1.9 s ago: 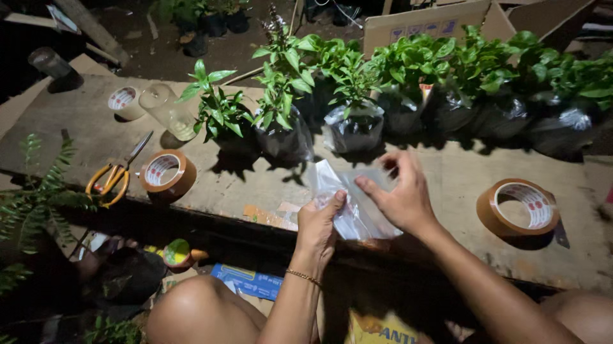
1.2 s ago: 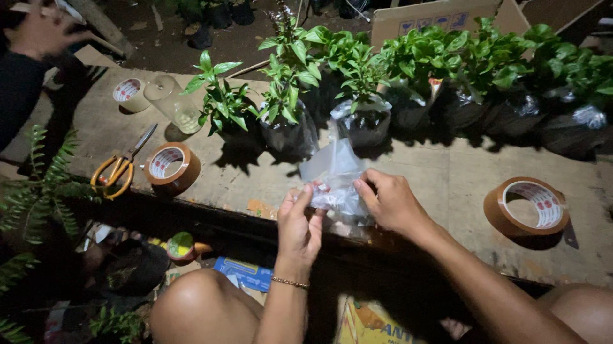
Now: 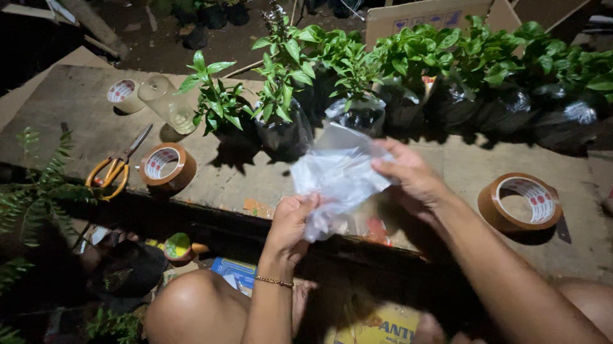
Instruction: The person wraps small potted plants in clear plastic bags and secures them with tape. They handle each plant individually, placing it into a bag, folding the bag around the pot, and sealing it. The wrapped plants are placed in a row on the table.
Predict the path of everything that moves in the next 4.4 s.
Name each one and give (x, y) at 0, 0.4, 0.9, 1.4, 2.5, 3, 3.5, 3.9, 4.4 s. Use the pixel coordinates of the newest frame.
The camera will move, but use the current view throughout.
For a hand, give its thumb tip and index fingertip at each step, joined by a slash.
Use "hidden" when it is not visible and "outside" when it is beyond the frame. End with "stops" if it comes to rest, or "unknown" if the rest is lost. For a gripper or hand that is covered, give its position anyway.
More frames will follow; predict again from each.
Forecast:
clear plastic bag: (339, 179) (344, 171) (344, 192) (329, 201) (345, 217) (300, 222) (279, 213) (236, 231) (224, 235)
left hand: (316, 197)/(332, 203) (328, 198)/(349, 208) (328, 197)/(328, 198) (295, 193)/(299, 188) (342, 218)/(315, 180) (253, 209)/(262, 202) (252, 200)/(252, 195) (195, 239)/(190, 238) (186, 244)/(179, 242)
right hand: (372, 164)/(368, 146) (378, 160)/(396, 114) (372, 170)/(387, 149) (358, 184)/(362, 184) (357, 242)/(358, 223) (341, 238)/(323, 228) (316, 223)/(301, 219) (240, 154)/(270, 117) (227, 143)/(261, 114)

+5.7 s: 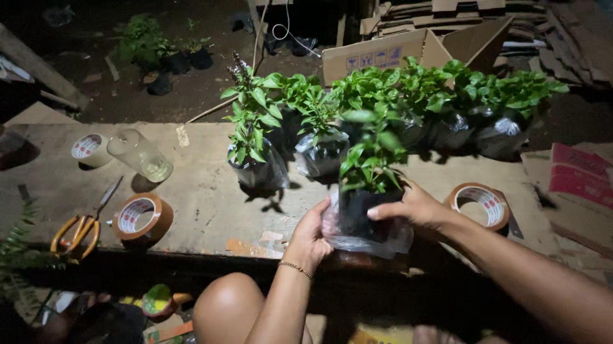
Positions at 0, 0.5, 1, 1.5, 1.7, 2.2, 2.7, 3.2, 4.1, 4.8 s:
clear plastic bag: (364, 235) (357, 235) (348, 236) (363, 233) (355, 225) (360, 224) (364, 219) (364, 216) (364, 221) (374, 231)
small basil plant in black pot: (370, 178) (359, 192) (360, 200) (368, 197) (364, 189) (370, 191) (368, 192) (372, 191) (368, 194) (369, 199)
left hand: (332, 195)/(340, 200) (324, 197)/(329, 202) (322, 187)/(332, 187) (335, 187)/(343, 177) (329, 183)/(337, 174) (319, 196)/(323, 192) (329, 194)/(338, 191) (327, 188)/(331, 185) (315, 179)/(315, 175) (335, 216)/(335, 208)
right hand: (370, 214)/(359, 187) (362, 222)/(346, 187) (372, 230)/(346, 190) (378, 236)/(362, 186) (372, 226)/(365, 180) (389, 185)/(382, 171) (383, 175)/(371, 176) (394, 177)/(389, 187) (421, 180)/(417, 177) (414, 199)/(409, 200)

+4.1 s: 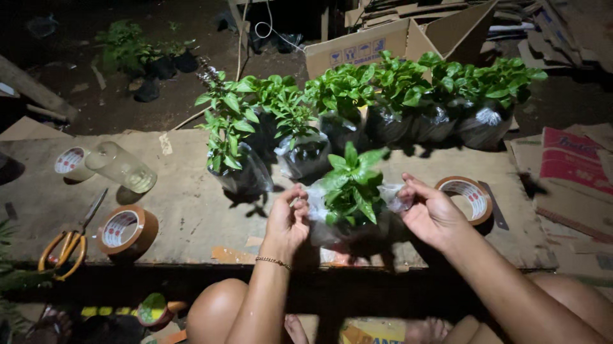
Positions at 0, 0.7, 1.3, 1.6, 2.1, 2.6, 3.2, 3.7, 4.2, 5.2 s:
clear plastic bag: (352, 220) (364, 229) (357, 227) (352, 219) (344, 228) (352, 229) (348, 235) (347, 236) (346, 234) (347, 231)
left hand: (301, 180)/(301, 176) (323, 217)/(323, 208) (317, 207)/(315, 194) (308, 199)/(314, 177) (308, 200)/(312, 200) (320, 211)/(329, 191) (318, 230)/(318, 205) (318, 228)/(316, 200) (319, 226)/(317, 202) (319, 218)/(316, 196)
right hand: (407, 175)/(403, 172) (402, 194)/(397, 195) (403, 176)/(398, 176) (403, 180)/(391, 169) (401, 218)/(396, 202) (404, 219)/(402, 215) (387, 201)/(383, 192) (393, 220)/(388, 215) (394, 213)/(391, 184) (408, 215)/(399, 209)

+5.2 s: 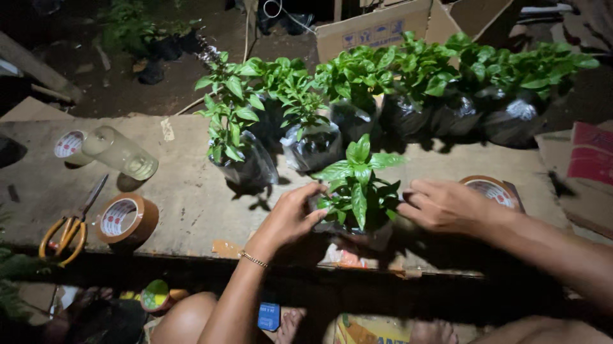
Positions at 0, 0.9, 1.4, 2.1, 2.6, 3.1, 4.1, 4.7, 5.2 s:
clear plastic bag: (354, 227) (371, 228) (369, 235) (367, 229) (354, 213) (358, 211) (366, 210) (364, 212) (369, 226)
small basil plant in black pot: (358, 191) (372, 188) (364, 190) (370, 187) (350, 175) (352, 175) (372, 172) (367, 178) (368, 195)
left hand: (326, 212)/(323, 189) (360, 229)/(351, 224) (369, 252)/(374, 247) (371, 231)/(375, 247) (328, 226)/(324, 214) (338, 220)/(328, 213) (359, 212)/(357, 202) (348, 212)/(349, 217) (334, 203)/(332, 195)
right hand: (420, 213)/(411, 206) (395, 178)/(392, 189) (368, 175)/(354, 171) (362, 163)/(354, 167) (379, 174)/(375, 180) (384, 189)/(382, 185) (371, 220)/(372, 204) (408, 221)/(393, 207) (379, 180)/(364, 173)

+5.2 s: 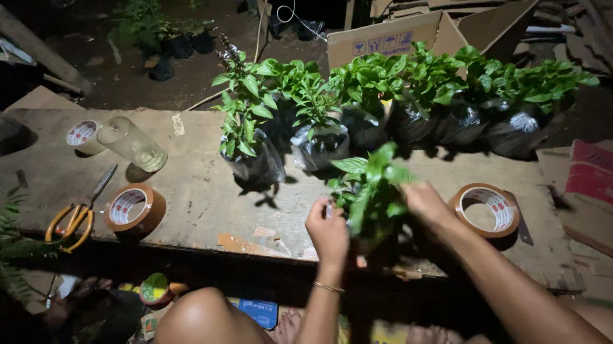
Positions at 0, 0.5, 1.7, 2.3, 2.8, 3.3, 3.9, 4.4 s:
clear plastic bag: (372, 229) (356, 242) (348, 231) (359, 231) (347, 224) (333, 227) (335, 225) (330, 224)
small basil plant in black pot: (372, 199) (359, 212) (359, 204) (354, 203) (334, 196) (338, 196) (337, 186) (332, 185)
left hand: (337, 205)/(336, 197) (360, 192)/(351, 192) (323, 207)/(321, 206) (343, 217)/(328, 204) (339, 198)/(322, 193) (331, 207)/(330, 212) (323, 220)/(319, 222) (320, 229)/(314, 217)
right hand: (383, 184)/(369, 177) (358, 188)/(349, 185) (367, 201)/(361, 190) (382, 219)/(377, 194) (367, 226)/(366, 216) (348, 230)/(349, 227) (346, 220)/(339, 205) (339, 222)/(340, 210)

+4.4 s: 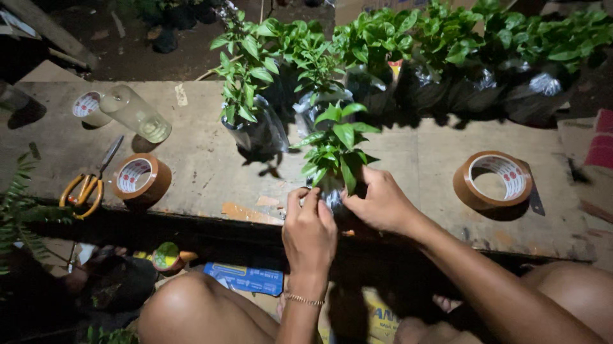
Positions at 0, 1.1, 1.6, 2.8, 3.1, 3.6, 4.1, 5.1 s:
clear plastic bag: (333, 195) (330, 193) (324, 190) (313, 191) (311, 191) (310, 185) (311, 187) (311, 182)
small basil plant in black pot: (336, 155) (325, 157) (318, 153) (309, 154) (308, 149) (302, 143) (306, 149) (305, 143)
left hand: (323, 199)/(317, 187) (309, 192)/(325, 193) (311, 190)/(325, 188) (301, 187)/(302, 189) (296, 166)/(293, 180) (294, 159)/(296, 176) (295, 175)/(294, 189) (288, 175)/(292, 169)
right hand: (342, 193)/(344, 181) (343, 184)/(343, 182) (322, 207)/(334, 178) (330, 200)/(324, 187) (332, 202)/(323, 187) (316, 171)/(320, 165) (328, 185)/(324, 170) (335, 176)/(326, 168)

